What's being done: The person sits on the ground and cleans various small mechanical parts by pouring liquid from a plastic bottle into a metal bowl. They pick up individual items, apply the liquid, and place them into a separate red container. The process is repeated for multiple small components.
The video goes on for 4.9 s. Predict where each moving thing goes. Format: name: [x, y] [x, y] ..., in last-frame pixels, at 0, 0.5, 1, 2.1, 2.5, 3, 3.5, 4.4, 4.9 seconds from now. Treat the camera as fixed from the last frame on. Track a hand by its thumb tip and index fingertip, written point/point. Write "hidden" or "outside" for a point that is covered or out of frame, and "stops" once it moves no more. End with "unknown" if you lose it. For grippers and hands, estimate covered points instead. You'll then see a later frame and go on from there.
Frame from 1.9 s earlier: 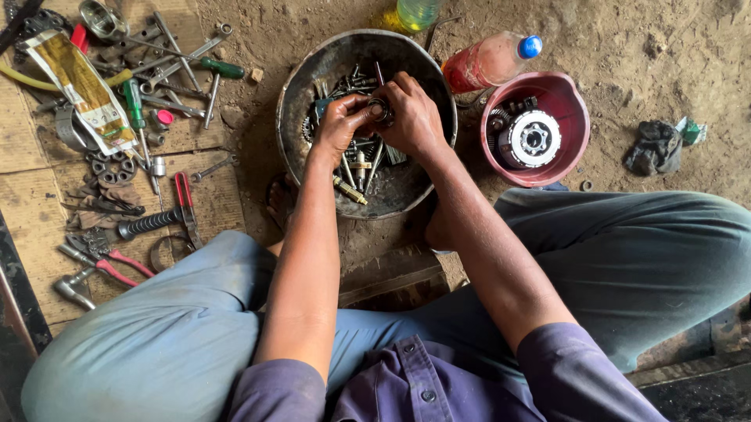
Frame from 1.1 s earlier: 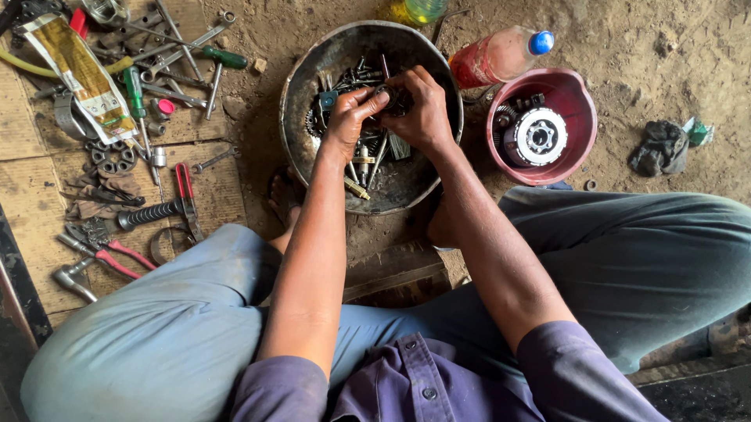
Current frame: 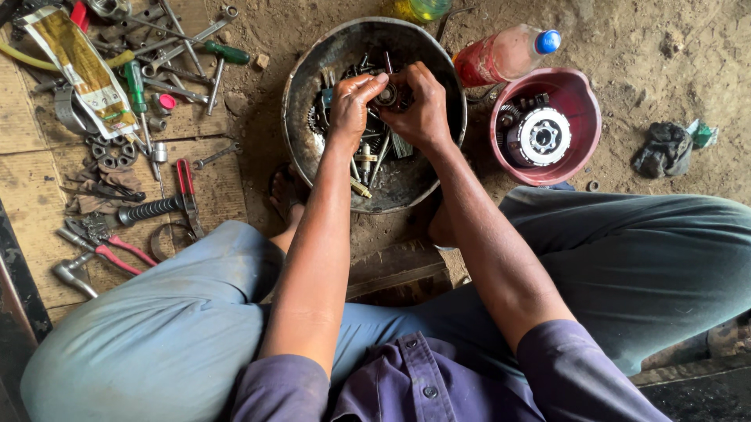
small round metal gear: [386, 94] [375, 78] [385, 76] [383, 74] [380, 78] [383, 75] [384, 64] [366, 73] [365, 83]
left hand: [383, 76]/[390, 89] [380, 76]/[382, 66] [382, 82]/[382, 71] [384, 83]/[381, 69] [381, 87]/[380, 80] [379, 88]/[379, 66] [386, 70]/[381, 62] [370, 80]/[366, 75] [359, 80]/[363, 81]
right hand: [384, 106]/[396, 82] [383, 92]/[387, 83] [389, 86]/[390, 66] [395, 76]/[390, 73] [389, 76]/[384, 75] [386, 84]/[386, 89] [393, 75]/[382, 73] [373, 91]/[377, 62] [369, 97]/[372, 73]

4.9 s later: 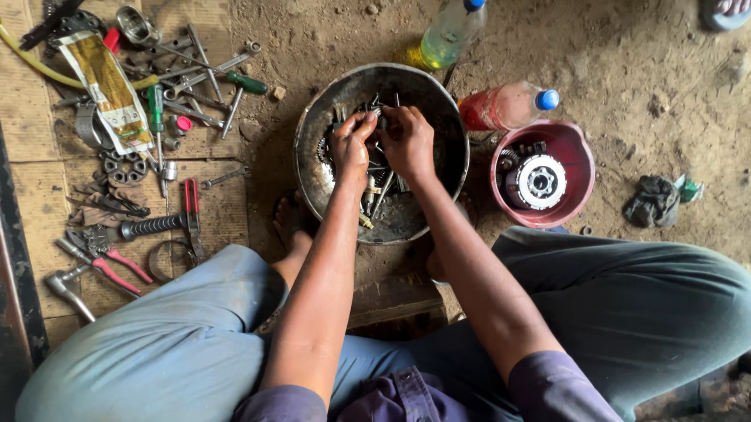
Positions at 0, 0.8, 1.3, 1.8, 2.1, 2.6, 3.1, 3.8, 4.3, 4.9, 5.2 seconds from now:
small round metal gear: [378, 118] [385, 126] [336, 131] [343, 153] [345, 153] [359, 150] [358, 148] [369, 157] [367, 157] stops
red-handled paintbrush: [402, 151] [402, 151] [402, 151] [402, 151] [390, 140] [326, 124] [345, 114] [403, 139] [407, 134] [386, 146] [412, 137]
left hand: [373, 114]/[376, 116] [381, 122]/[379, 119] [335, 125]/[336, 124] [336, 138]/[346, 136] [336, 137]/[344, 140] [350, 138]/[360, 131] [349, 131]/[360, 127] [372, 157]/[372, 146] [377, 167]/[369, 145] [368, 168]/[365, 148] [372, 158]/[365, 142]
right hand: [381, 132]/[386, 110] [386, 128]/[381, 123] [404, 146]/[395, 150] [391, 194]/[405, 185] [399, 177]/[400, 182] [369, 135]/[369, 130] [373, 124]/[374, 113] [400, 186]/[411, 175] [411, 156]/[424, 131] [386, 155]/[389, 138] [406, 152]/[420, 139]

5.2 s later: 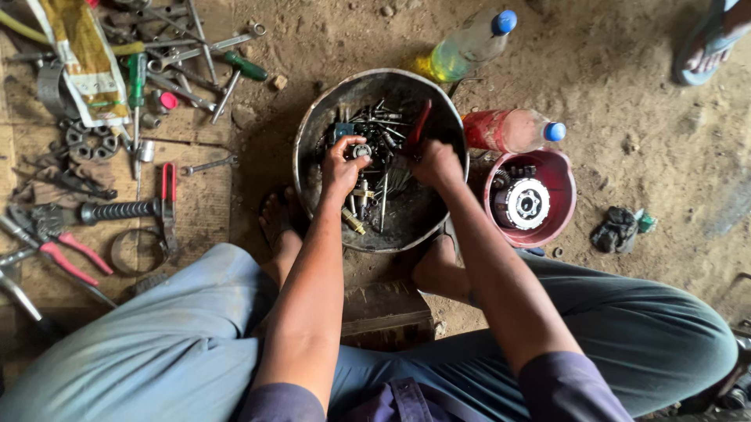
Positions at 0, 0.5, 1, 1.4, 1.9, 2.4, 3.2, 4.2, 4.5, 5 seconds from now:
small round metal gear: [361, 152] [373, 156] [377, 152] [385, 149] [383, 150] [377, 149] [380, 147] [384, 145] [383, 145] [367, 134]
plastic bottle with red label and blue cap: [509, 131] [498, 138] [524, 141] [500, 146] [499, 144] [504, 144] [508, 145] [509, 139] [521, 143] [507, 132]
left hand: [369, 158]/[364, 140] [381, 163]/[375, 148] [390, 159]/[371, 154] [391, 154]/[385, 131] [389, 152]/[376, 133] [385, 147]/[369, 140] [385, 145]/[379, 138] [386, 148]/[380, 120] [383, 132]/[378, 124] [366, 128]/[350, 120]
right hand: [405, 157]/[419, 145] [492, 149]/[506, 134] [496, 140]/[502, 128] [455, 154]/[493, 137] [455, 153]/[489, 133] [457, 152]/[493, 134] [459, 150]/[493, 132] [461, 148]/[497, 133] [470, 145]/[504, 130] [519, 122]/[488, 119]

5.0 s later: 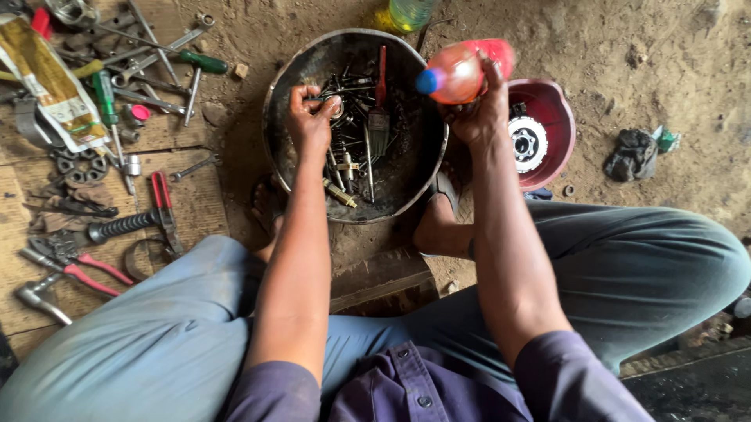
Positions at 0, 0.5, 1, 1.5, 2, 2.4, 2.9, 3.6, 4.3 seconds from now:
small round metal gear: [332, 107] [343, 62] [368, 133] [489, 136] stops
plastic bottle with red label and blue cap: [467, 70] [470, 62] [461, 61] [461, 61] [461, 61] [461, 61] [475, 69] [510, 98] [534, 100]
short metal shaft with brass collar: [349, 166] [349, 166] [349, 166] [349, 166] [349, 166] [350, 156] [331, 112] [362, 107] [379, 110]
left hand: [337, 102]/[320, 97] [334, 73]/[329, 65] [372, 136]/[370, 126] [490, 147]/[496, 139] [324, 171]/[327, 155] [361, 164]/[346, 144] [366, 112]/[353, 117] [389, 98]/[374, 108] [372, 85]/[379, 89]
right hand: [491, 58]/[462, 64] [502, 49]/[471, 75] [553, 61]/[558, 26] [637, 43]/[655, 15] [488, 115]/[472, 88] [382, 147]/[388, 133] [472, 78]/[485, 60] [483, 84]/[508, 61] [455, 87]/[497, 61]

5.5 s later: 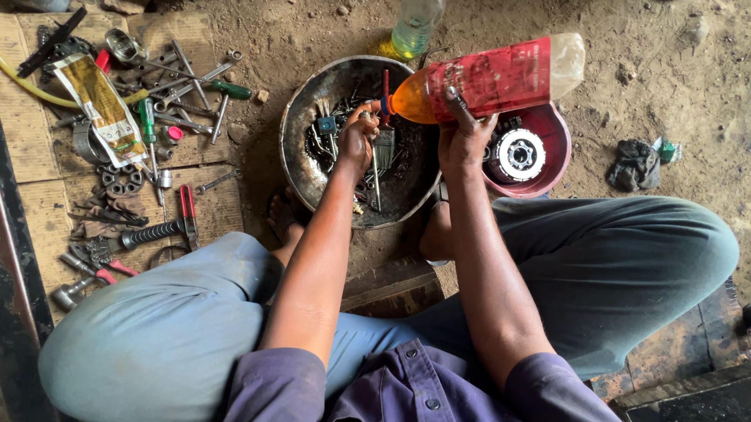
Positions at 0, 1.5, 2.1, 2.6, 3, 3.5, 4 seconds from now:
short metal shaft with brass collar: [367, 121] [366, 114] [365, 111] [368, 110] [356, 116] [350, 110] [344, 111]
left hand: [372, 120]/[380, 102] [350, 97]/[368, 105] [380, 120]/[372, 108] [380, 107]/[378, 111] [381, 118]/[363, 121] [374, 116]/[358, 106] [357, 108]/[348, 106]
right hand: [451, 97]/[481, 79] [460, 95]/[483, 78] [449, 99]/[478, 81] [460, 96]/[486, 79] [467, 94]/[470, 85] [481, 95]/[469, 82] [485, 95]/[473, 81]

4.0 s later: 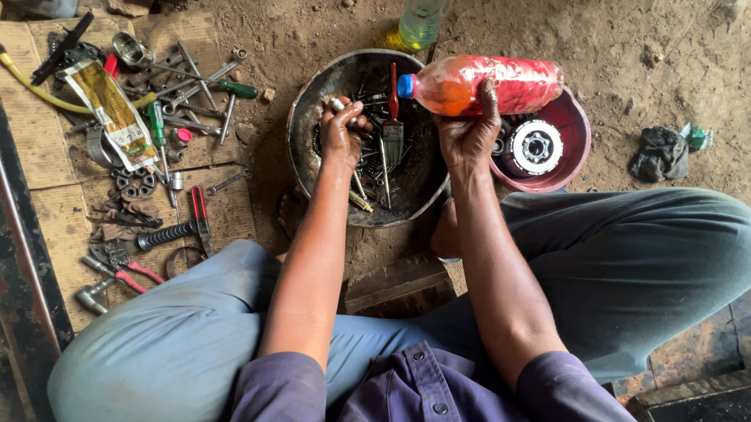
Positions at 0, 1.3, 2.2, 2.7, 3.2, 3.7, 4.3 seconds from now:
plastic bottle with red label and blue cap: [482, 86] [492, 75] stops
short metal shaft with brass collar: [341, 109] [352, 112] [364, 121] [368, 126] [365, 115] [365, 95] [348, 94]
left hand: [357, 104]/[347, 103] [375, 100]/[365, 103] [368, 111]/[373, 103] [351, 95]/[377, 119] [368, 103]/[366, 99] [374, 103]/[368, 90] [360, 88]/[357, 91]
right hand: [490, 86]/[477, 71] [459, 87]/[485, 69] [444, 89]/[478, 64] [445, 90]/[478, 66] [452, 86]/[483, 63] stops

